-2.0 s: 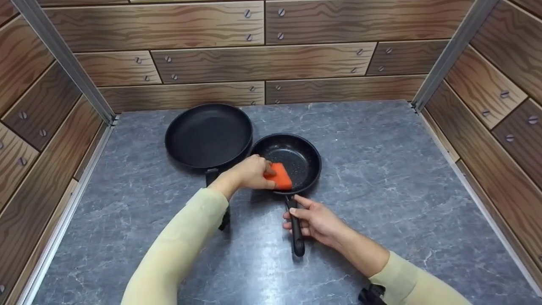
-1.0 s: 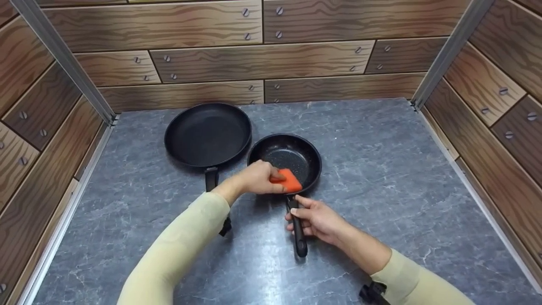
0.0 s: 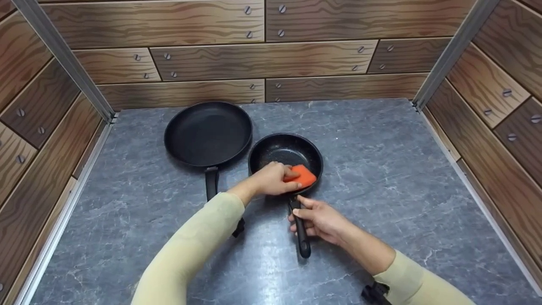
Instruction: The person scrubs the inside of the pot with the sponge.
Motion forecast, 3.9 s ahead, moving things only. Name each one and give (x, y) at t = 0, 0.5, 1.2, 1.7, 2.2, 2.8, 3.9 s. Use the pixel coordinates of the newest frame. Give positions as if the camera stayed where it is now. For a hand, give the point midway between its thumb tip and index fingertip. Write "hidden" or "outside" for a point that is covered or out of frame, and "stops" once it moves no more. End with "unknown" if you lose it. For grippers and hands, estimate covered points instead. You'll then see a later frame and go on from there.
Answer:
orange sponge: (302, 177) (308, 170) (309, 164) (309, 161) (307, 160) (311, 158) (299, 148)
left hand: (308, 183) (315, 177) (318, 172) (317, 172) (317, 170) (315, 168) (305, 157)

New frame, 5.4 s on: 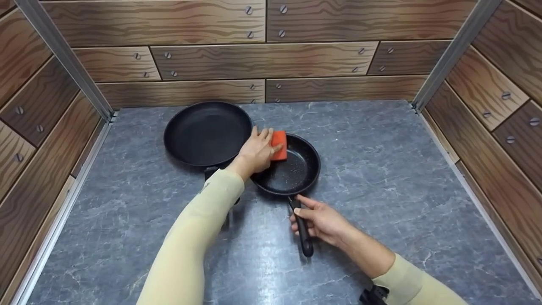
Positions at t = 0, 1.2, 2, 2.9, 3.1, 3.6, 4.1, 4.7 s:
orange sponge: (277, 146) (271, 147) (264, 157) (263, 169) (263, 171) (263, 176) (267, 183) (276, 184)
left hand: (284, 156) (275, 161) (267, 169) (268, 180) (268, 181) (269, 184) (274, 188) (285, 190)

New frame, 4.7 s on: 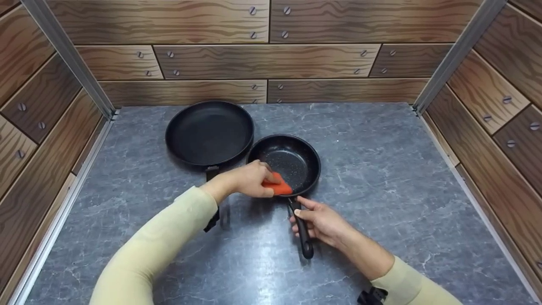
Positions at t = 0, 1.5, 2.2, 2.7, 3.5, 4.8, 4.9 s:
orange sponge: (277, 184) (300, 178) (302, 169) (301, 167) (298, 161) (279, 158) (279, 158)
left hand: (286, 191) (307, 186) (310, 180) (310, 178) (305, 174) (282, 171) (282, 172)

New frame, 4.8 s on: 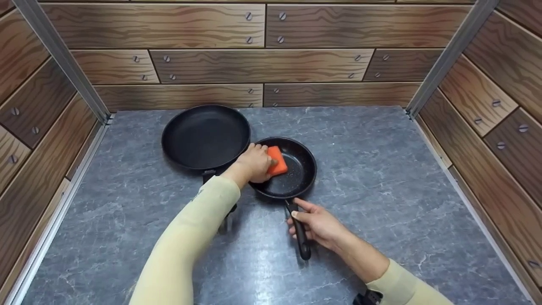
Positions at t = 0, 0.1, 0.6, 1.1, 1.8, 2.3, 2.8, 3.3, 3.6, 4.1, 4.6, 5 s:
orange sponge: (275, 161) (275, 161) (275, 167) (278, 174) (287, 178) (292, 176) (293, 167) (282, 158) (276, 158) (273, 164) (278, 170) (266, 163)
left hand: (278, 174) (278, 175) (278, 182) (283, 188) (295, 189) (299, 186) (300, 178) (289, 171) (283, 171) (280, 176) (286, 181) (277, 175)

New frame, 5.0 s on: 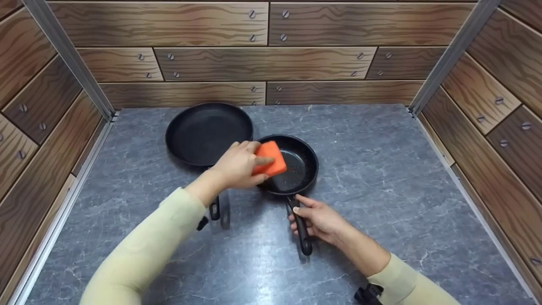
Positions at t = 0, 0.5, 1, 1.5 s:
orange sponge: (268, 159) (230, 154) (193, 164) (168, 182)
left hand: (280, 172) (244, 167) (208, 175) (185, 190)

